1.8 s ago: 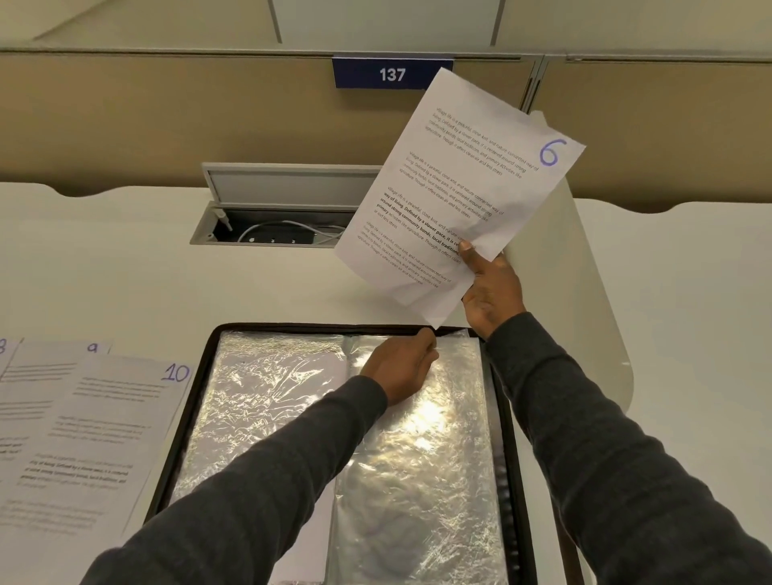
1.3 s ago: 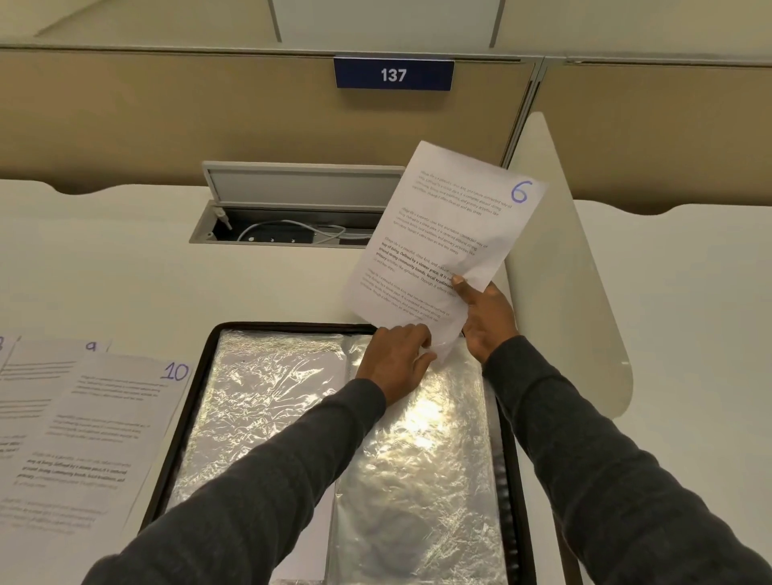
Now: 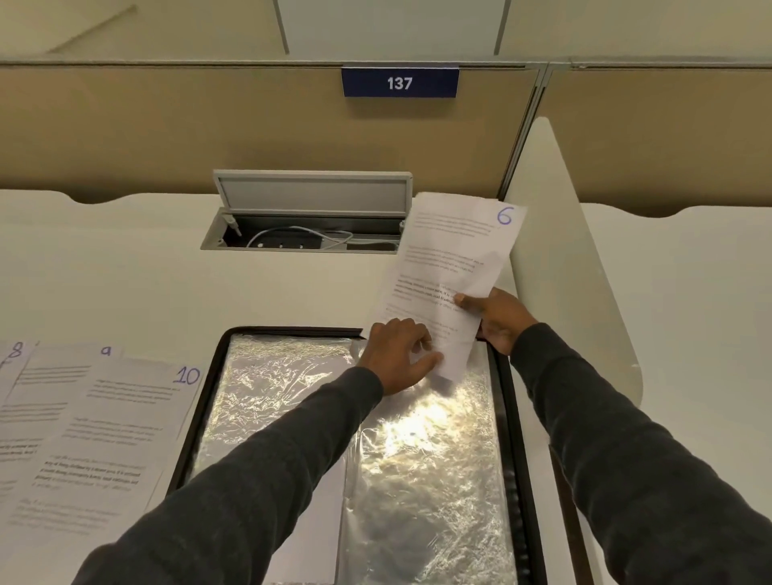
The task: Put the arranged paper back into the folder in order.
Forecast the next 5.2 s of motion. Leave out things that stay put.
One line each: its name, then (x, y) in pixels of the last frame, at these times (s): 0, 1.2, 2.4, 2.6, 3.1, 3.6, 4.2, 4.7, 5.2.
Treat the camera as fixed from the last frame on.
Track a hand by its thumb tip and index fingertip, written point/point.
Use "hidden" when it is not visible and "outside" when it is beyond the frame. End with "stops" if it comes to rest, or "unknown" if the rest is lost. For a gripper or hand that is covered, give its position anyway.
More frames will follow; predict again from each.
printed sheet numbered 6: (442, 283) (449, 298) (420, 377) (412, 383) (421, 367) (426, 429) (428, 450) (424, 467) (272, 470)
clear plastic sleeve: (428, 464) (429, 449) (425, 454) (425, 454) (426, 458) (429, 456) (430, 464) (427, 466) (267, 465)
left hand: (437, 353)/(425, 348) (396, 312)/(393, 309) (378, 323)/(367, 325) (389, 289)/(378, 274) (431, 285)/(430, 290) (433, 335)/(430, 337) (446, 340)/(440, 342) (435, 335)/(424, 319) (243, 381)/(253, 393)
right hand: (450, 299)/(448, 290) (468, 302)/(471, 294) (457, 313)/(461, 312) (449, 319)/(451, 317) (458, 364)/(462, 377) (469, 357)/(463, 369) (472, 349)/(463, 357) (467, 418)/(462, 424) (231, 420)/(242, 402)

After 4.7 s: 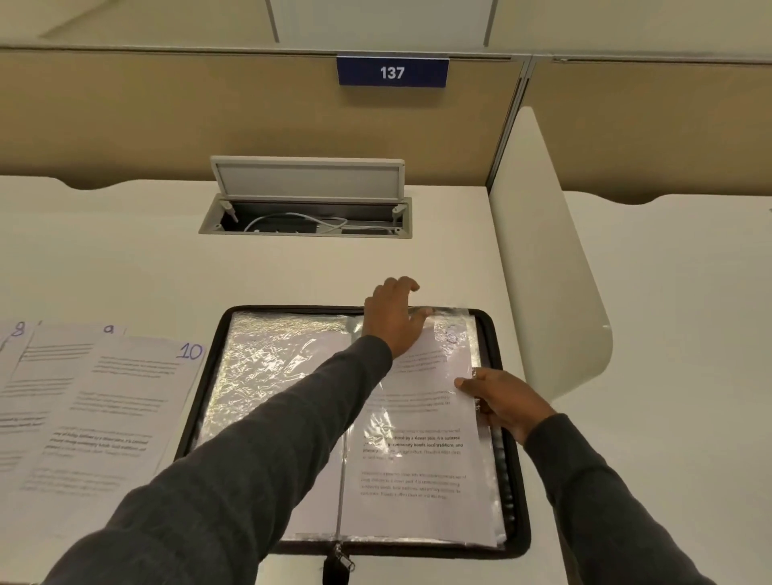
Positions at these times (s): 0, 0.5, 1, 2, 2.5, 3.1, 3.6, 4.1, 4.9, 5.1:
printed sheet numbered 6: (417, 432) (276, 429) (312, 467) stops
printed sheet numbered 7: hidden outside outside outside outside (333, 333) (486, 243) (486, 170) (455, 187) (446, 211)
clear plastic sleeve: (420, 428) (272, 423) (268, 391) stops
clear plastic sleeve: hidden (422, 390) (422, 390) (422, 390) (422, 390) (422, 390) (422, 390) (422, 429) stops
left hand: (427, 308)/(417, 294) (250, 345)/(258, 359) (164, 389)/(147, 404) outside (11, 395)/(30, 388) (339, 432)/(334, 408) (410, 338)/(408, 309) (404, 320)/(408, 319) (420, 338)/(425, 329) (424, 340)/(426, 337)
right hand: (456, 381)/(452, 388) (241, 377)/(248, 365) (197, 448)/(218, 398) (62, 496)/(72, 440) outside/(49, 367) (381, 331)/(376, 328) (528, 239)/(511, 231) (497, 214)/(498, 205) (459, 235)/(463, 227) (453, 252)/(456, 245)

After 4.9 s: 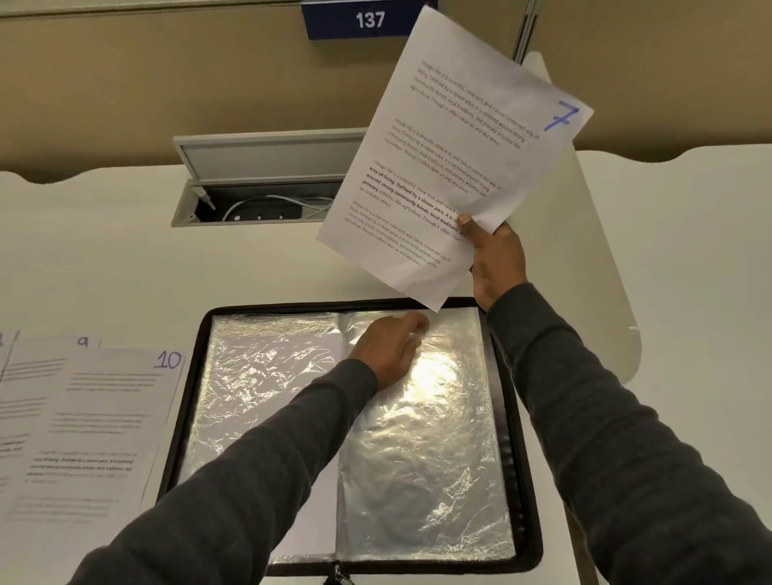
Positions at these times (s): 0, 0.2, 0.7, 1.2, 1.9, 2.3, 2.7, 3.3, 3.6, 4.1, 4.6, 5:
printed sheet numbered 7: (450, 163) (440, 192) (434, 229) (421, 244) (415, 302) (412, 305) (415, 324) (414, 365) (417, 385) (419, 404) (418, 433) (386, 429)
clear plastic sleeve: (422, 434) (420, 435) (421, 437) (424, 436) (424, 439) (425, 433) (427, 433) (423, 433) (423, 433) (420, 438) (412, 442) (374, 440)
left hand: (417, 338)/(423, 326) (422, 339)/(424, 334) (416, 328)/(412, 319) (370, 309)/(375, 311) (410, 310)/(401, 302) (365, 271)/(344, 257) (369, 277)/(350, 259) (441, 255)/(423, 269) (431, 284)/(423, 294) (433, 314)/(420, 315) (402, 297)/(406, 314) (324, 295)/(316, 284)
right hand: (456, 220)/(461, 210) (451, 240)/(454, 231) (459, 256)/(460, 245) (452, 265)/(458, 252) (428, 291)/(438, 292) (444, 330)/(446, 313) (454, 327)/(460, 309) (459, 324)/(459, 306) (458, 315)/(456, 301) (447, 301)/(451, 301) (422, 381)/(429, 379) (368, 363)/(370, 363)

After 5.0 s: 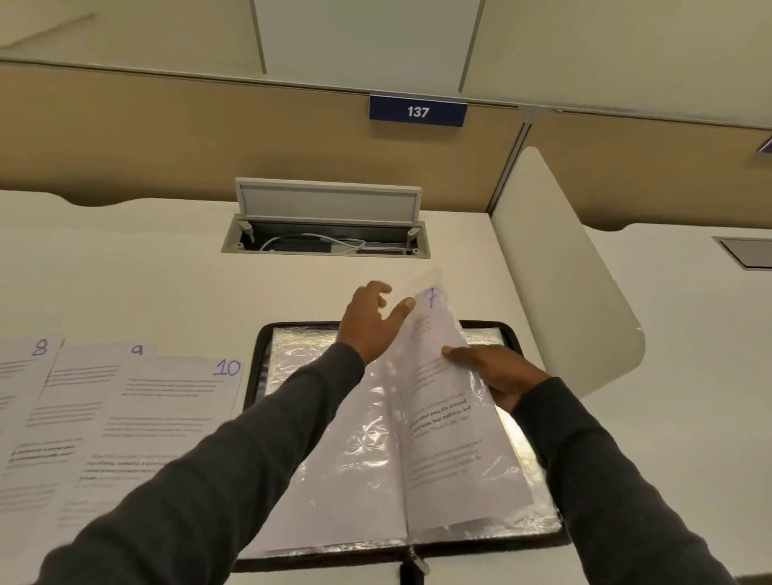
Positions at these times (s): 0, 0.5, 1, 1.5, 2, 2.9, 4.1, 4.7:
printed sheet numbered 7: (452, 416) (335, 445) (354, 481) stops
printed sheet numbered 8: (14, 398) (14, 398) (14, 398) (14, 398) (1, 422) (394, 348) (474, 204) (453, 235)
clear plastic sleeve: (455, 416) (327, 440) (322, 405) stops
clear plastic sleeve: (521, 452) (521, 452) (521, 452) (521, 452) (521, 452) (521, 452) (476, 420) (479, 416)
left hand: (411, 300)/(394, 295) (287, 385)/(276, 395) (187, 388)/(178, 397) (1, 483)/outside outside (412, 431)/(407, 390) (440, 330)/(442, 329) (452, 329)/(450, 334)
right hand: (444, 355)/(437, 360) (272, 422)/(292, 403) (234, 457)/(258, 400) (135, 515)/(154, 448) (139, 517)/(153, 455) (416, 335)/(413, 333) (513, 226)/(512, 218) (488, 252)/(491, 243)

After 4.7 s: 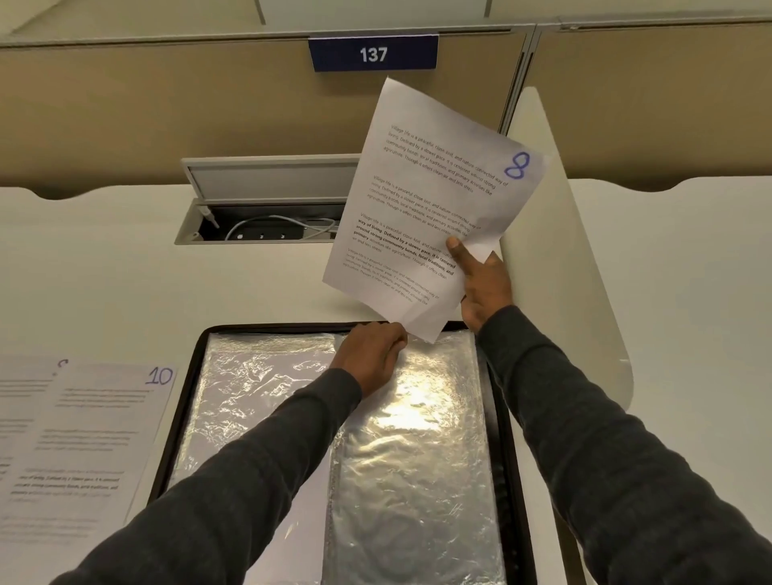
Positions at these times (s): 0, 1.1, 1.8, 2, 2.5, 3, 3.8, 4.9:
printed sheet numbered 8: (432, 211) (403, 280) (408, 329) (407, 353) (412, 422) (411, 446) (374, 464) (286, 477)
clear plastic sleeve: (413, 456) (415, 458) (412, 460) (413, 456) (415, 456) (414, 455) (377, 457) (250, 397)
left hand: (401, 340)/(400, 344) (359, 340)/(360, 335) (410, 267)/(394, 232) (404, 263)/(409, 265) (408, 318)/(414, 318) (421, 343)/(412, 342) (331, 336)/(332, 349) (15, 457)/outside
right hand: (444, 244)/(450, 231) (428, 277)/(430, 271) (421, 316)/(423, 318) (435, 323)/(435, 318) (465, 345)/(455, 326) (459, 338)/(453, 324) (368, 386)/(362, 391) (111, 507)/(137, 432)

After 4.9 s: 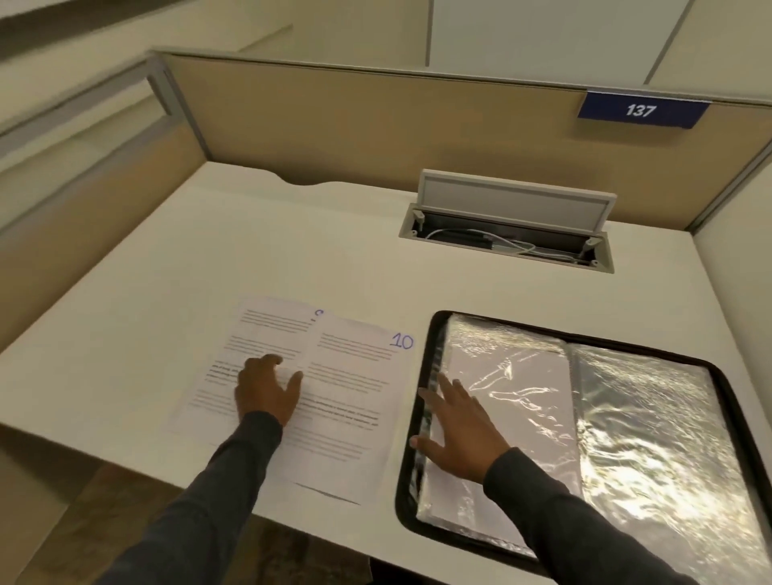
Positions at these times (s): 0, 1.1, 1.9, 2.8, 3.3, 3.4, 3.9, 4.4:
printed sheet numbered 9: (247, 368) (251, 258) (599, 294) (730, 228) (712, 230) (707, 234) (672, 280) (657, 298)
clear plastic sleeve: (663, 458) (663, 458) (663, 458) (671, 472) (679, 473) (678, 472) (684, 472) (678, 476)
left hand: (300, 377)/(280, 366) (236, 298)/(234, 301) (589, 326)/(566, 326) (641, 361)/(633, 359) (640, 366)/(641, 366) (639, 369)/(645, 368) (651, 362)/(648, 362) (613, 352)/(609, 349)
right hand: (410, 435)/(419, 380) (358, 420)/(368, 369) (689, 297)/(686, 283) outside outside outside (751, 297)/(751, 287) (738, 305)/(734, 295)

